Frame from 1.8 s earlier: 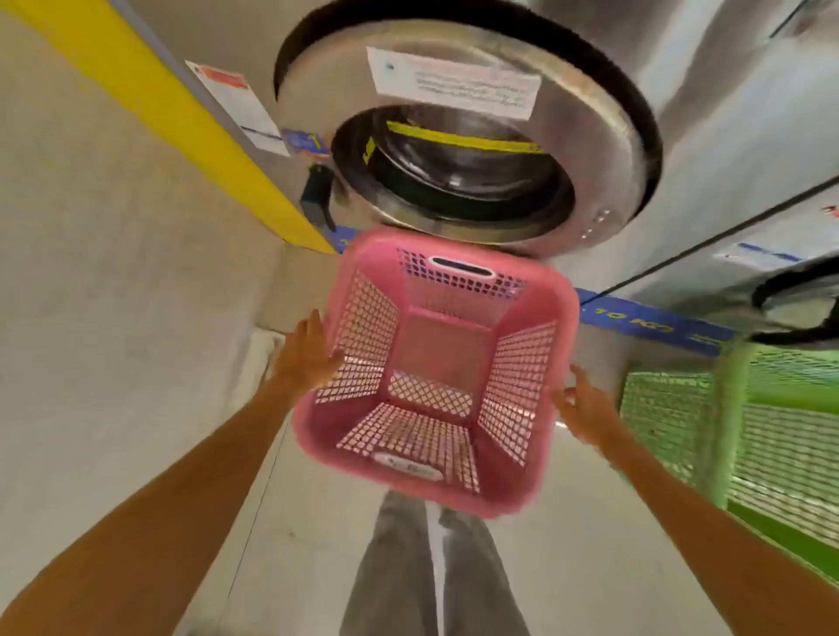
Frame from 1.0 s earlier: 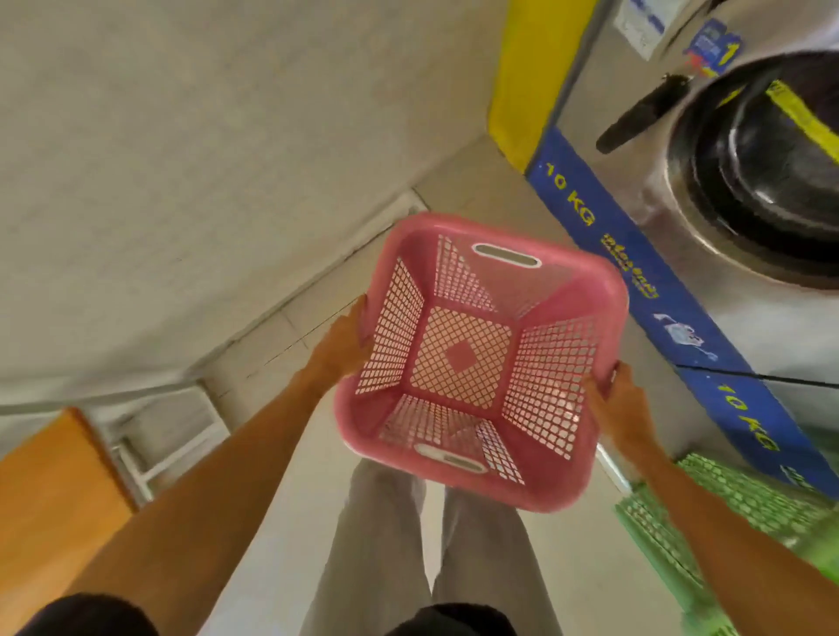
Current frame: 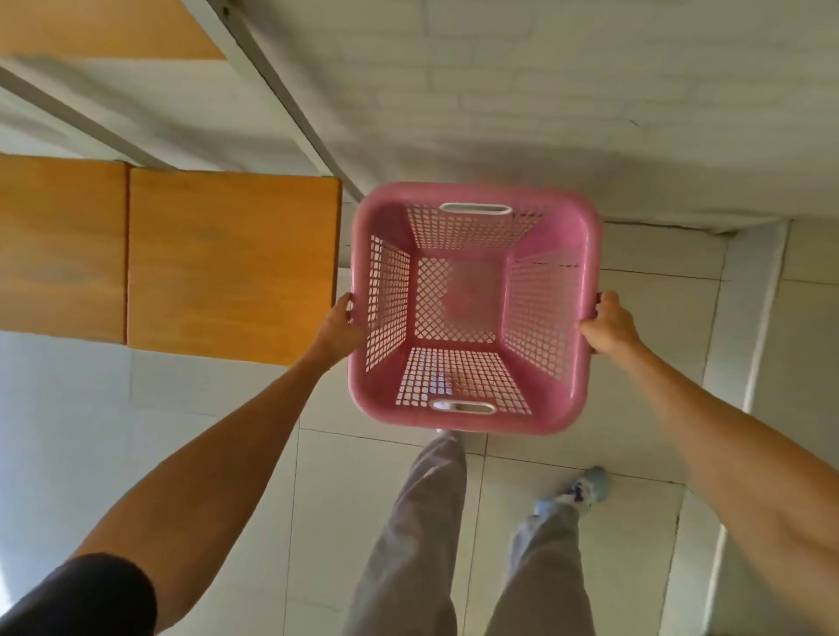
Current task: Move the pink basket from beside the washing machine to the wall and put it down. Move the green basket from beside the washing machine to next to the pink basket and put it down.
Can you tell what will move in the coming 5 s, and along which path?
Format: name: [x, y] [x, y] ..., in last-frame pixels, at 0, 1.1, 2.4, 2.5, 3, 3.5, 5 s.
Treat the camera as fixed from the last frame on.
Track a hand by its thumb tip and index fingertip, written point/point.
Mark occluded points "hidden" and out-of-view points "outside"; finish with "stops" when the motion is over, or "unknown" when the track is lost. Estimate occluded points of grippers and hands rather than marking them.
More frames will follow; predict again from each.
pink laundry basket: [472, 307] [465, 286] hidden hidden [459, 264] stops
green laundry basket: outside outside outside outside outside outside [764, 511]
left hand: [368, 325]/[364, 307] [404, 348]/[384, 292] outside outside outside outside outside
right hand: [576, 323]/[588, 308] [595, 346]/[628, 333] outside outside outside outside outside

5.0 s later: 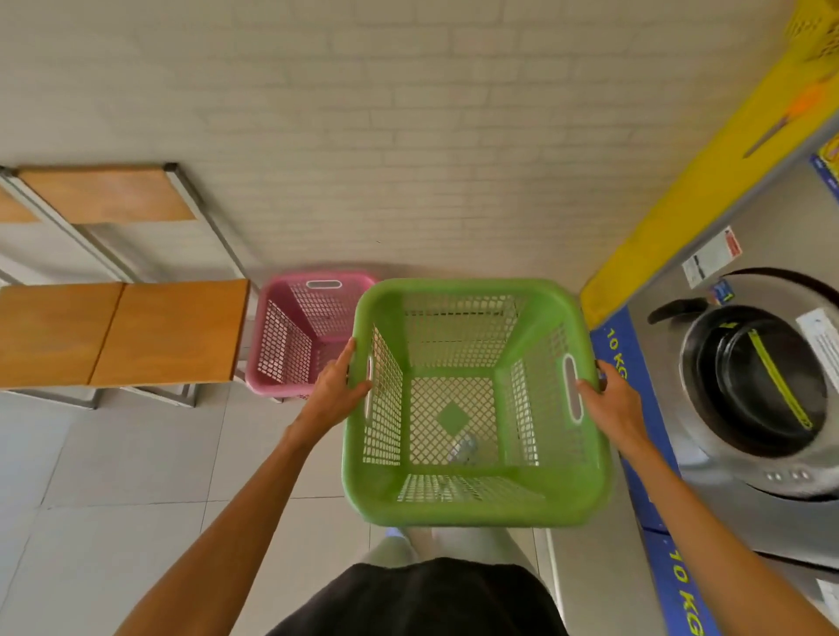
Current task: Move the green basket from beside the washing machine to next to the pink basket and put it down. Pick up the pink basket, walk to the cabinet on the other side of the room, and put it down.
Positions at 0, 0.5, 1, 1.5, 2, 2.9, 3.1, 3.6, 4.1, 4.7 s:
pink laundry basket: [305, 334] [305, 334] [305, 334] [305, 334] [305, 334] [339, 356] [342, 357] [334, 347] [249, 383] [72, 608]
green laundry basket: [472, 401] [475, 370] [472, 362] [471, 349] [475, 341] [469, 327] [469, 327] [469, 327] [469, 327] hidden
left hand: [373, 385]/[353, 337] [398, 337]/[387, 296] [409, 332]/[397, 312] [415, 326]/[406, 305] [399, 323]/[391, 304] [267, 327]/[251, 317] [269, 327]/[257, 316] [237, 323]/[215, 317] [35, 474]/outside outside
right hand: [583, 381]/[591, 363] [557, 319]/[558, 313] [530, 324]/[531, 325] [528, 320]/[527, 322] [508, 311]/[517, 304] [367, 320]/[381, 310] [372, 322]/[381, 312] [365, 278]/[376, 265] [224, 244]/[218, 230] outside

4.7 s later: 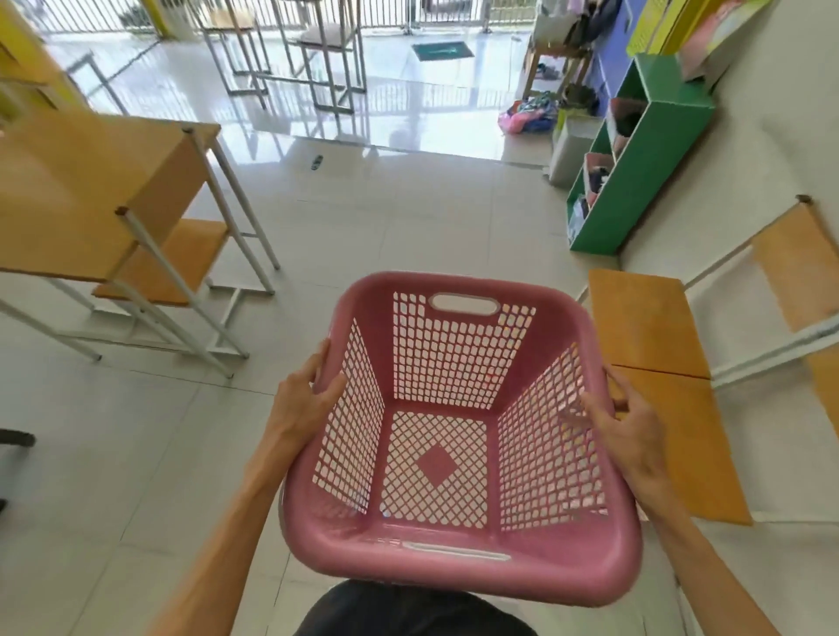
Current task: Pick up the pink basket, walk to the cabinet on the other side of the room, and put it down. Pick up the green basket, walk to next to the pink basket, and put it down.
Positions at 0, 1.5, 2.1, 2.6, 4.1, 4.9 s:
pink laundry basket: [459, 435] [566, 81] [641, 94] [636, 174] [653, 177] [666, 126]
left hand: [349, 374]/[328, 334] [532, 45]/[533, 30] [635, 67]/[649, 58] [623, 150]/[641, 148] [639, 165]/[650, 169] [659, 164]/[680, 183]
right hand: [581, 395]/[602, 363] [633, 95]/[657, 94] [671, 130]/[687, 143] [646, 207]/[664, 218] [656, 205]/[658, 214] [607, 192]/[600, 209]

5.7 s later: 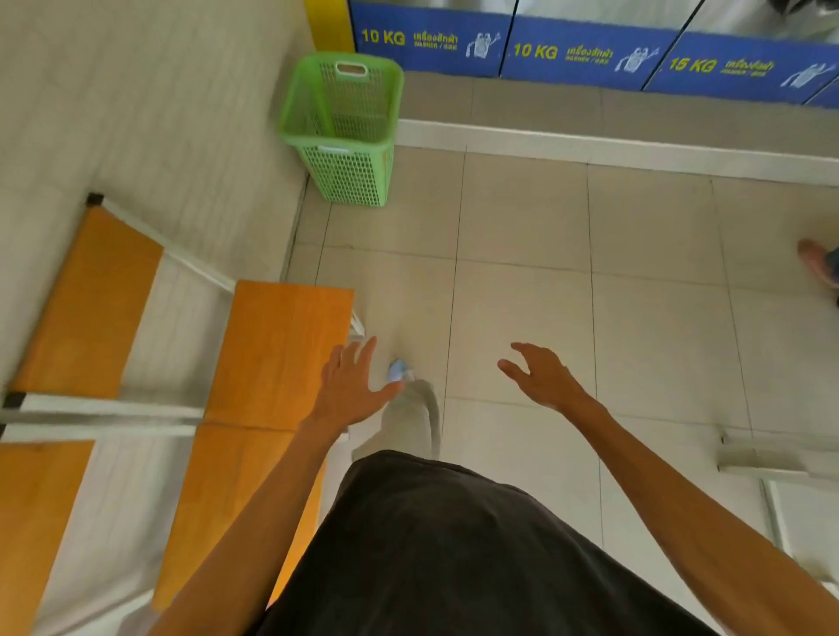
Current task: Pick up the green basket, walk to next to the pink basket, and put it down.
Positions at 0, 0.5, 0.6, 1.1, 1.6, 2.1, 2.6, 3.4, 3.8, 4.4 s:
green laundry basket: [345, 125] [345, 125] [345, 125] [345, 125] [345, 125] [341, 127] [349, 140] [396, 124] [494, 188] [506, 354]
left hand: [401, 377]/[371, 338] [365, 194]/[341, 177] [363, 170]/[338, 157] [369, 72]/[340, 76] [355, 62]/[329, 77] [358, 115]/[333, 130] [340, 130]/[319, 145] [466, 52]/[461, 76] [634, 100]/[659, 126] [689, 321]/[726, 365]
right hand: [502, 362]/[514, 348] [482, 188]/[499, 188] [470, 146]/[486, 149] [429, 15]/[439, 25] [377, 2]/[380, 10] [361, 52]/[360, 47] [351, 61]/[349, 56] outside/[320, 3] [429, 66]/[418, 77] [426, 286]/[402, 304]

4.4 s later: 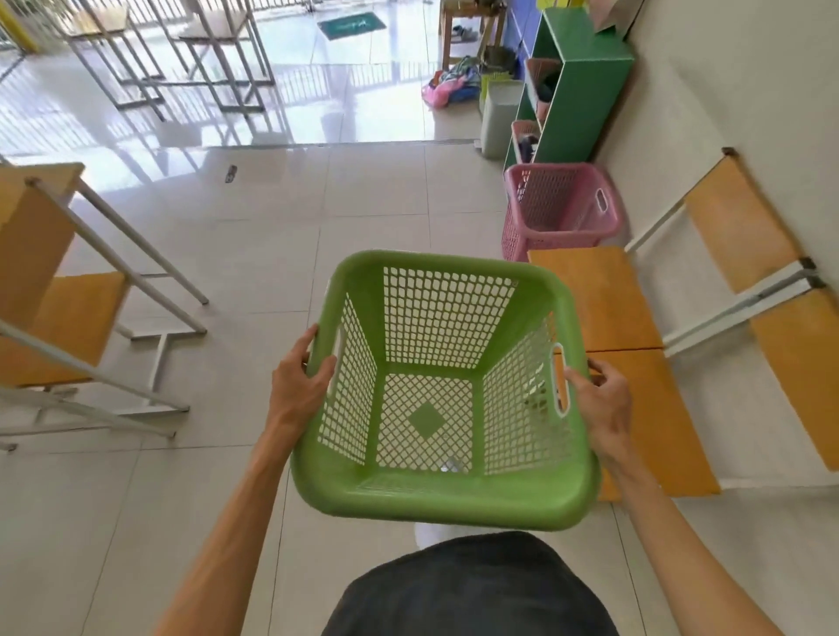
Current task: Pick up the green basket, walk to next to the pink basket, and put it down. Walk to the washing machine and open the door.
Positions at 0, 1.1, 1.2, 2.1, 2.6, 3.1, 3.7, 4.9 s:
green laundry basket: [443, 389] [532, 95] [552, 91] [586, 119] [571, 169] [567, 184] [566, 187] [572, 88]
left hand: [334, 356]/[315, 320] [501, 23]/outside [525, 18]/outside [569, 76]/[593, 62] [556, 132]/[577, 121] [553, 149]/[569, 141] [548, 156]/[565, 147] [585, 102]/[613, 111]
right hand: [566, 364]/[577, 356] [598, 93]/[607, 101] [609, 94]/[618, 104] [607, 131]/[617, 141] [584, 192]/[588, 199] [574, 215]/[577, 221] [570, 221]/[575, 227] [549, 144]/[545, 174]

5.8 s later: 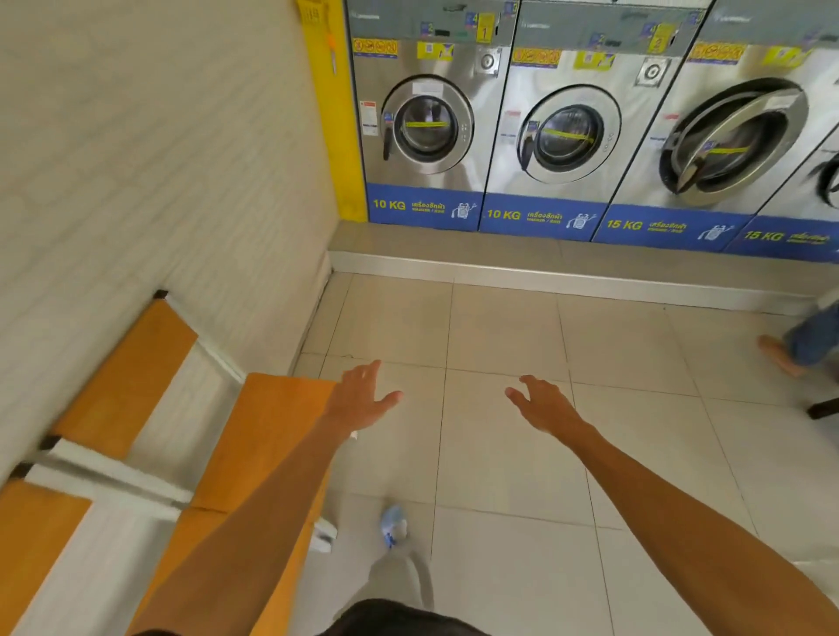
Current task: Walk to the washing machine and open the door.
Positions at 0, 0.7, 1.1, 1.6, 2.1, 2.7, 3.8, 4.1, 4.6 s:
round steel washing machine door: [569, 135] [569, 135] [569, 135] [569, 135] [569, 135] [574, 133] [587, 150] [594, 158] [608, 161]
left hand: [399, 393]/[375, 361] [440, 216]/[425, 201] [473, 153]/[458, 143] [486, 100]/[480, 92] [511, 72]/[515, 57] [508, 74]/[527, 62] [518, 91]/[530, 70] [524, 95]/[534, 70] [539, 95]/[537, 72]
right hand: [508, 392]/[522, 382] [513, 230]/[526, 233] [533, 168]/[543, 173] [534, 124]/[543, 127] [530, 118]/[537, 124] [529, 138]/[529, 147] [568, 172]/[572, 173] [587, 180]/[587, 179] [616, 184]/[612, 183]

